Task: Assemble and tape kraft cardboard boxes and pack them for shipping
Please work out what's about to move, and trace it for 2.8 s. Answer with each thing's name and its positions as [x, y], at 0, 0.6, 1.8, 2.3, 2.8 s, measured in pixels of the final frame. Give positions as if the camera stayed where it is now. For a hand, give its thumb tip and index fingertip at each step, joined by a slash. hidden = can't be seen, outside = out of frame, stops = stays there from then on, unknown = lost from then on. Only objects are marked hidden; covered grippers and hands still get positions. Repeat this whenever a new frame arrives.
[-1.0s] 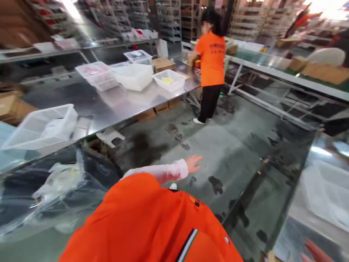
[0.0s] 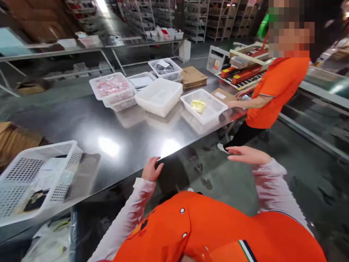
white basket of white paper sheets: [142, 82] [142, 82] [138, 78] [136, 73] [141, 77]
empty white plastic basket: [159, 96] [159, 96] hidden hidden [175, 120]
left hand: [161, 164]/[160, 159] [142, 135]/[142, 135] [149, 82]/[150, 84] [145, 79]/[147, 81] [147, 87]/[151, 88]
right hand: [226, 159]/[222, 150] [158, 125]/[157, 122] unknown

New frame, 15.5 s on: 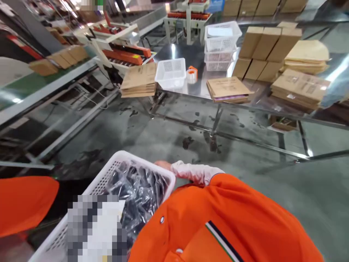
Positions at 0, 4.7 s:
flat printed kraft carton: [228, 87] [265, 117]

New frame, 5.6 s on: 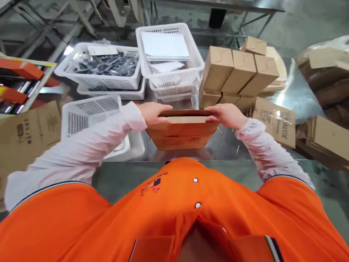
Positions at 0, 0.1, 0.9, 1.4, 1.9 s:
flat printed kraft carton: [183, 128] [183, 129] [184, 128] [179, 129] [180, 136]
left hand: [166, 119]/[169, 112] [148, 116]/[150, 119] [140, 123]/[143, 124] [136, 123]/[141, 120] unknown
right hand: [206, 118]/[205, 113] [214, 116]/[212, 116] [220, 122]/[218, 123] [220, 126]/[217, 124] [224, 135]/[219, 131]

